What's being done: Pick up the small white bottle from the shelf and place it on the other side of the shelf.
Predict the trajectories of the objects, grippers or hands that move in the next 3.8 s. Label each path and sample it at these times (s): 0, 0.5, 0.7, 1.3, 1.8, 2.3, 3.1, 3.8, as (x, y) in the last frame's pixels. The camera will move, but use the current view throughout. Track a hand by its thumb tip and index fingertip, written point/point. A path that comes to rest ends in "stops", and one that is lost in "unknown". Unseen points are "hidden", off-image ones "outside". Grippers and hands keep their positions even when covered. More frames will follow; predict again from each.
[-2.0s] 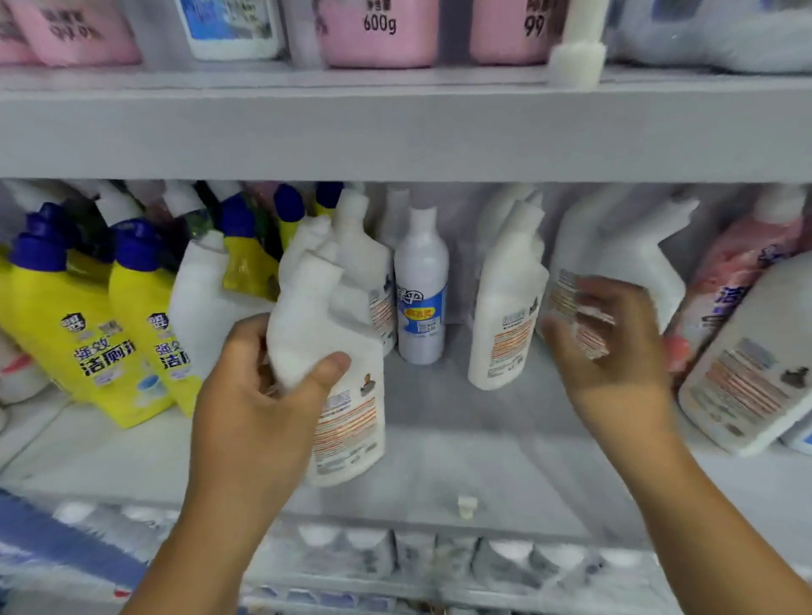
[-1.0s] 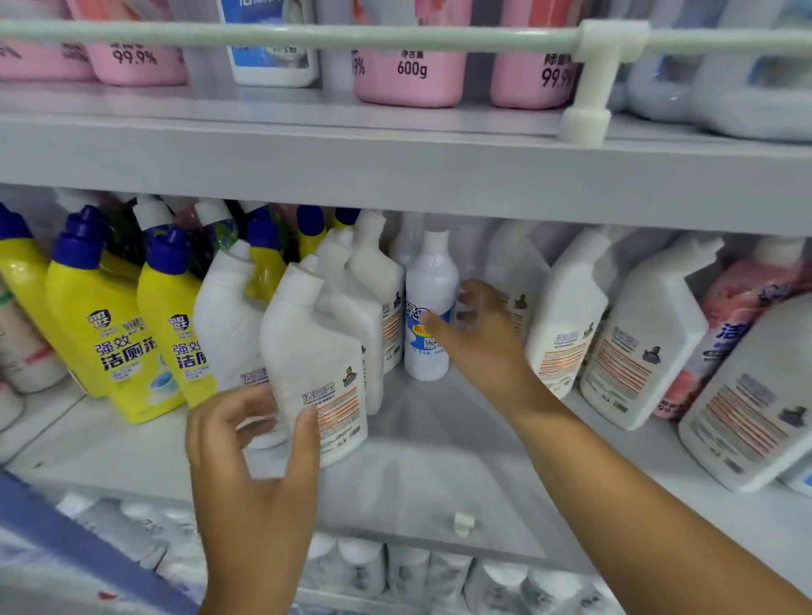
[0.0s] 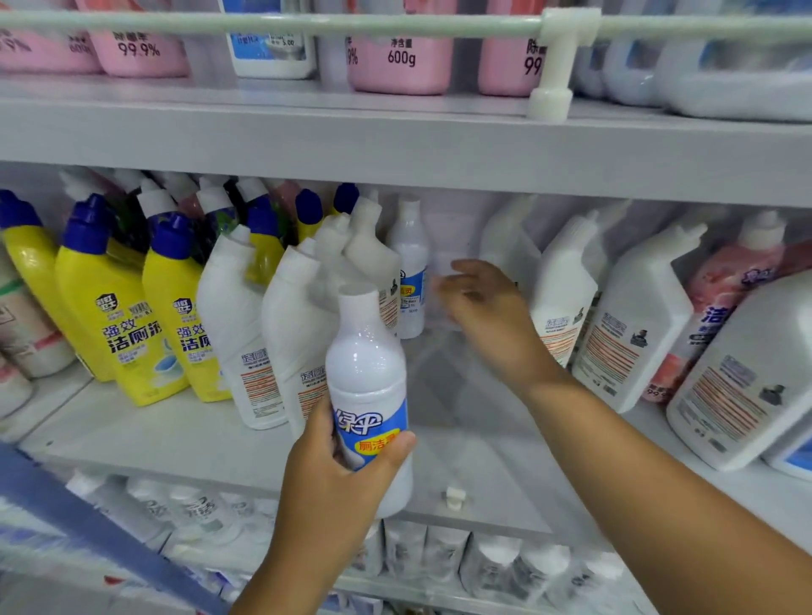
small white bottle with blue label: (368, 399) (333, 403) (345, 399) (392, 380) (387, 398) outside hidden hidden
small white bottle with blue label: (409, 269) (407, 271) (424, 273) (509, 378) (511, 384) (360, 498) hidden hidden
left hand: (407, 448)/(377, 407) (376, 454)/(347, 411) (387, 448)/(357, 406) (424, 424)/(395, 385) (431, 439)/(389, 403) outside/(101, 601) unknown
right hand: (434, 281)/(447, 265) (382, 236)/(400, 245) (407, 242)/(423, 244) (496, 353)/(514, 325) (491, 421)/(503, 365) (322, 601)/(336, 463) unknown

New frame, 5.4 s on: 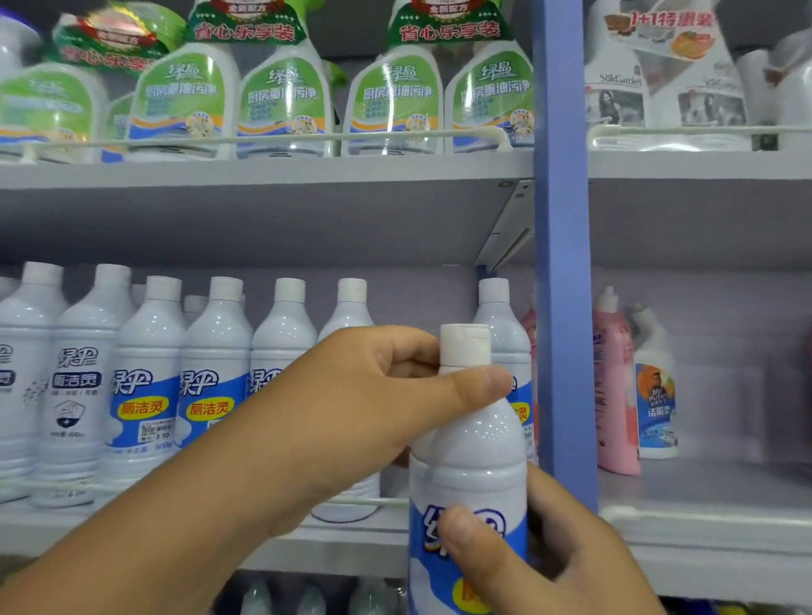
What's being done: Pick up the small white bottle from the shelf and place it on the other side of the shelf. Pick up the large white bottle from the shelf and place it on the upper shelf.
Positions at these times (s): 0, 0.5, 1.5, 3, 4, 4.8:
small white bottle with blue label: (502, 361) (502, 361) (499, 404) (483, 401) (477, 387) (477, 387)
small white bottle with blue label: (467, 488) (410, 339) (424, 404) (421, 399) (415, 408) hidden
left hand: (517, 386)/(501, 380) (431, 208)/(418, 233) (438, 305)/(418, 305) (427, 273)/(410, 275) outside outside
right hand: (410, 557)/(418, 436) (431, 269)/(436, 248) (492, 294)/(501, 293) (448, 286)/(469, 286) outside unknown

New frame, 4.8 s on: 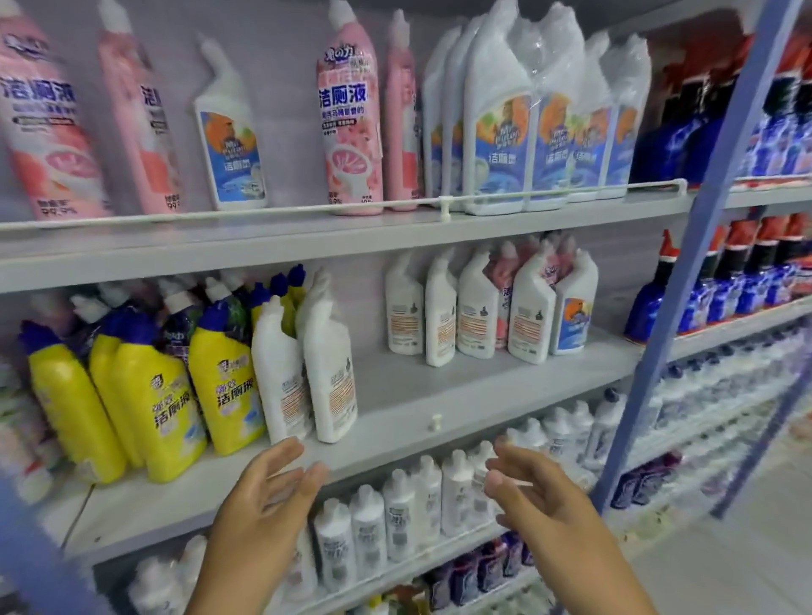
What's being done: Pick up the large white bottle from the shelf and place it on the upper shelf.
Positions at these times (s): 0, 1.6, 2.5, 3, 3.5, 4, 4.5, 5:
white angled-neck cleaner bottle: (329, 368) (343, 369) (343, 382) (277, 283) outside (193, 130) (213, 136) (216, 139)
white angled-neck cleaner bottle: (440, 311) (431, 321) (410, 355) (382, 257) outside (293, 135) (302, 142) (301, 143)
left hand: (324, 467)/(310, 443) (357, 392)/(343, 378) (357, 390)/(327, 368) unknown
right hand: (493, 472)/(489, 444) (416, 341)/(433, 325) (409, 375)/(407, 351) unknown

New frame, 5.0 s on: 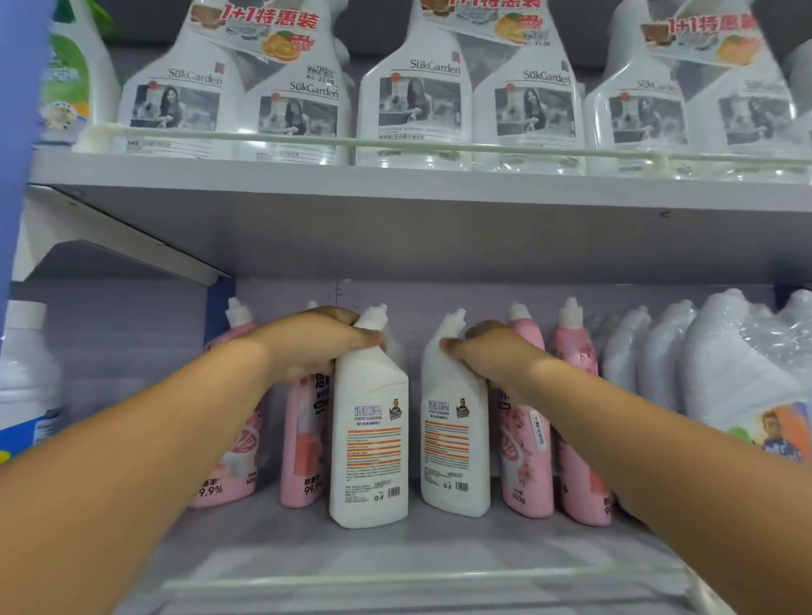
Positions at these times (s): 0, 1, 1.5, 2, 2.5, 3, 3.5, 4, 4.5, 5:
white angled-neck cleaner bottle: (369, 425) (387, 424) (383, 425) (386, 413) stops
white angled-neck cleaner bottle: (454, 418) (444, 413) (443, 412) (444, 409) (441, 409) stops
left hand: (383, 336)/(382, 343) (411, 331)/(378, 326) (408, 335)/(377, 340) (405, 403)/(383, 362) (402, 397)/(379, 361) (396, 399)/(362, 389) (389, 403)/(371, 399) (375, 391)/(373, 396) (383, 396)/(370, 401) (382, 397)/(367, 398)
right hand: (439, 336)/(456, 346) (451, 342)/(455, 327) (443, 345)/(450, 326) (439, 333)/(450, 325) (434, 338)/(448, 334) (421, 390)/(445, 384) (416, 389)/(459, 375) (407, 409)/(407, 408) (427, 382)/(433, 364) (429, 402)/(461, 381)

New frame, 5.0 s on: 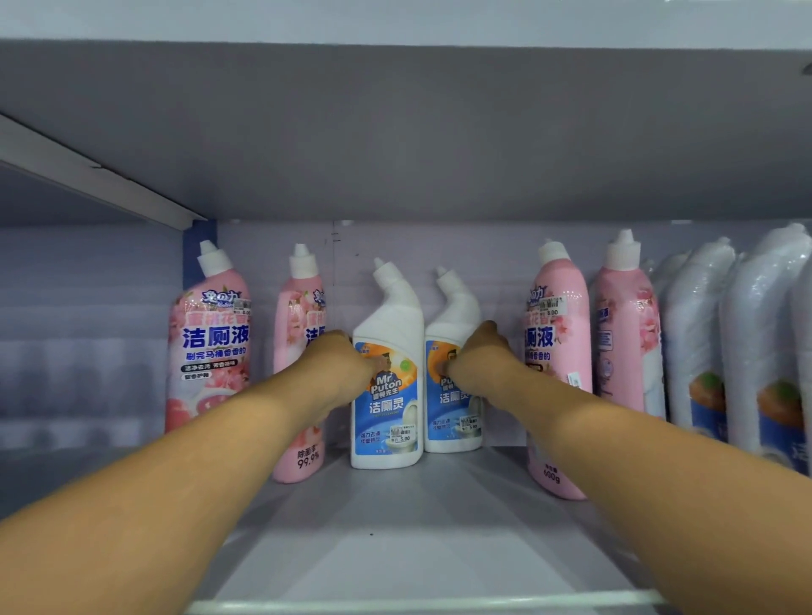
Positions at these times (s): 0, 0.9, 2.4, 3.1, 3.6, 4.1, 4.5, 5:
pink cleaner bottle: (208, 349) (191, 366) outside outside outside outside stops
pink cleaner bottle: (299, 364) (294, 365) outside outside outside outside stops
pink cleaner bottle: (558, 368) (558, 368) (558, 368) (558, 368) (558, 368) (558, 368) (567, 371) (467, 385)
pink cleaner bottle: (627, 336) (627, 336) (627, 336) (627, 336) (627, 336) (627, 336) (637, 372) (604, 370)
left hand: (387, 357)/(371, 358) (241, 355)/(217, 342) outside outside outside (687, 264)/(636, 264) (615, 334)/(564, 296) (510, 330)/(473, 273)
right hand: (443, 363)/(481, 339) (264, 347)/(325, 316) outside outside outside outside (601, 217)/(638, 211) (572, 307)/(587, 295)

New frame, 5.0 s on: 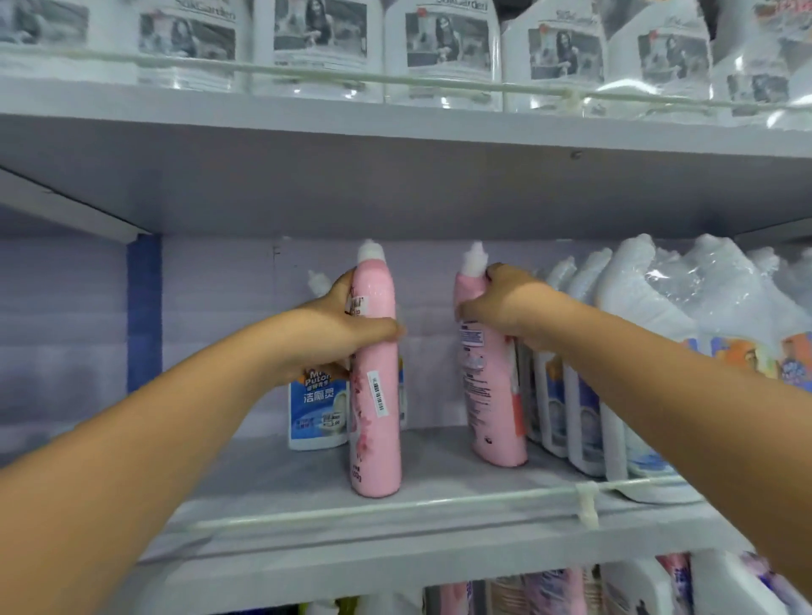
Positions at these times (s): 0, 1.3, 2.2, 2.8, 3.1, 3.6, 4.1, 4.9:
pink cleaner bottle: (374, 372) outside outside (511, 603) stops
pink cleaner bottle: (490, 359) outside outside (619, 607) stops
white angled-neck cleaner bottle: outside outside outside outside outside outside outside (284, 313)
white angled-neck cleaner bottle: outside outside outside outside outside outside outside (429, 327)
left hand: (404, 328)/(381, 283) outside outside/(494, 593) outside outside outside outside (297, 317)/(284, 293)
right hand: (460, 310)/(474, 300) outside outside/(610, 608) outside outside outside outside (427, 312)/(428, 303)

